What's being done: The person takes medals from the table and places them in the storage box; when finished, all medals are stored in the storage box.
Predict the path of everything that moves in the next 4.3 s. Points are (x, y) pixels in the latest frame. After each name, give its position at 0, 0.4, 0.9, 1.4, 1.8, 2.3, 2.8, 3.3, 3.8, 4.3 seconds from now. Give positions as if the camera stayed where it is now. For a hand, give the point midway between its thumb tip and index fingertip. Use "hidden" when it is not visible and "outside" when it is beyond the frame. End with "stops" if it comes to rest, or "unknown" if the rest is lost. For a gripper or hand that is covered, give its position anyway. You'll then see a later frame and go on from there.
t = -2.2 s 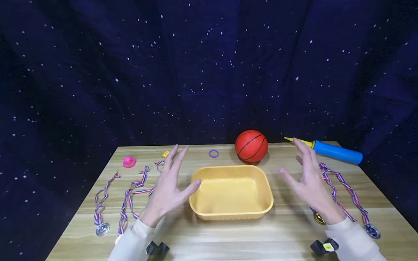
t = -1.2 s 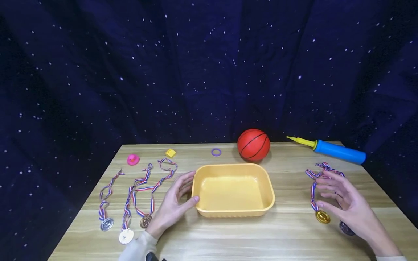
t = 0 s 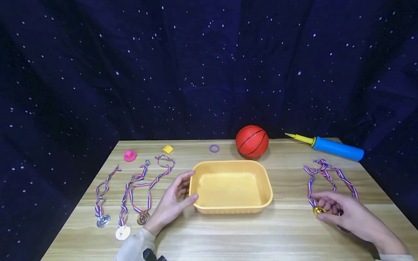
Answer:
gold medal with striped ribbon: (319, 212) (320, 210) (318, 204) (319, 192) (321, 179) (318, 162) (325, 143) (303, 136) (273, 141) (260, 148)
right hand: (308, 203) (308, 206) (307, 204) (308, 192) (310, 181) (307, 163) (312, 145) (291, 137) (262, 139) (251, 151)

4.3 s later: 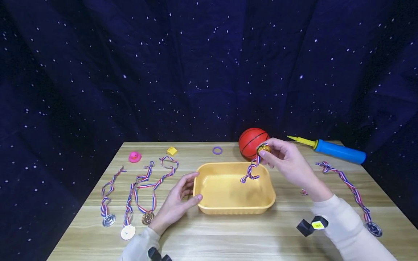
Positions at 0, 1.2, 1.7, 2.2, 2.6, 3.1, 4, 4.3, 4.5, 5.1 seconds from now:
gold medal with striped ribbon: (264, 149) (250, 183) (247, 189) (249, 199) stops
right hand: (255, 152) (244, 180) (242, 185) (242, 184) (249, 165) (280, 148) (336, 173) (339, 185) (339, 192) (337, 205)

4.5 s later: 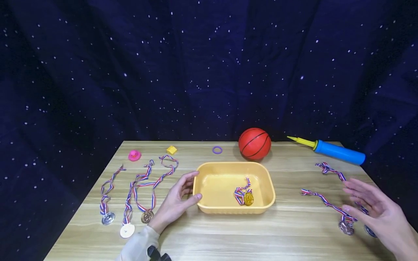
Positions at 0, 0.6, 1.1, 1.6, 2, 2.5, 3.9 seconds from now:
silver medal with striped ribbon: (346, 228) (346, 228) (346, 228) (341, 226) (338, 222) (336, 218) (319, 165)
right hand: (339, 192) (336, 206) (332, 216) (329, 218) (329, 221) (326, 213) (312, 158)

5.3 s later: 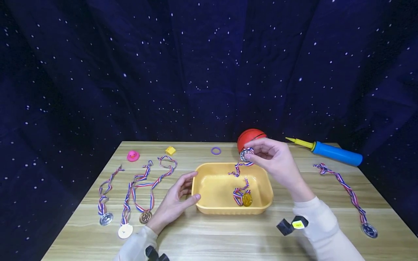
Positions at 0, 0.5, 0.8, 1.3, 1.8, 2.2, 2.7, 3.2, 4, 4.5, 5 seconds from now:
silver medal with striped ribbon: (247, 155) (239, 167) (234, 173) (230, 183) (227, 191) (225, 199) (223, 204) stops
right hand: (241, 152) (232, 162) (227, 169) (224, 180) (223, 186) (223, 190) (222, 178) (244, 154) (326, 153) (357, 173) (357, 192)

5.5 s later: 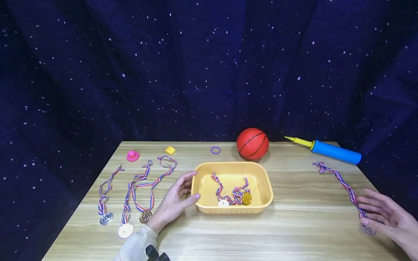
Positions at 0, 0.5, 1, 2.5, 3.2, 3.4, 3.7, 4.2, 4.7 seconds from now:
silver medal with striped ribbon: (368, 229) (368, 226) (369, 221) (345, 191) (339, 158) (338, 149) (330, 134) (299, 117) (252, 132)
right hand: (356, 203) (352, 212) (355, 221) (335, 192) (330, 160) (329, 149) (320, 136) (290, 119) (246, 129)

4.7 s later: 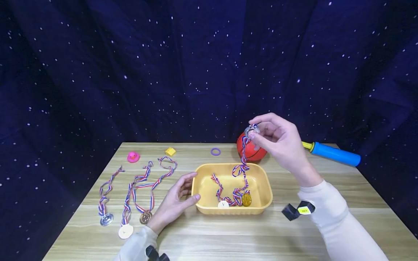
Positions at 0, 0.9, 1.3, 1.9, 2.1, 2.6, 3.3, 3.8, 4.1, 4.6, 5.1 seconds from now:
silver medal with striped ribbon: (252, 133) (214, 156) (214, 173) (213, 189) (212, 194) (210, 201) stops
right hand: (246, 130) (209, 153) (211, 169) (210, 186) (209, 190) (208, 190) (245, 158) (265, 170) (264, 180) (261, 186) (260, 186)

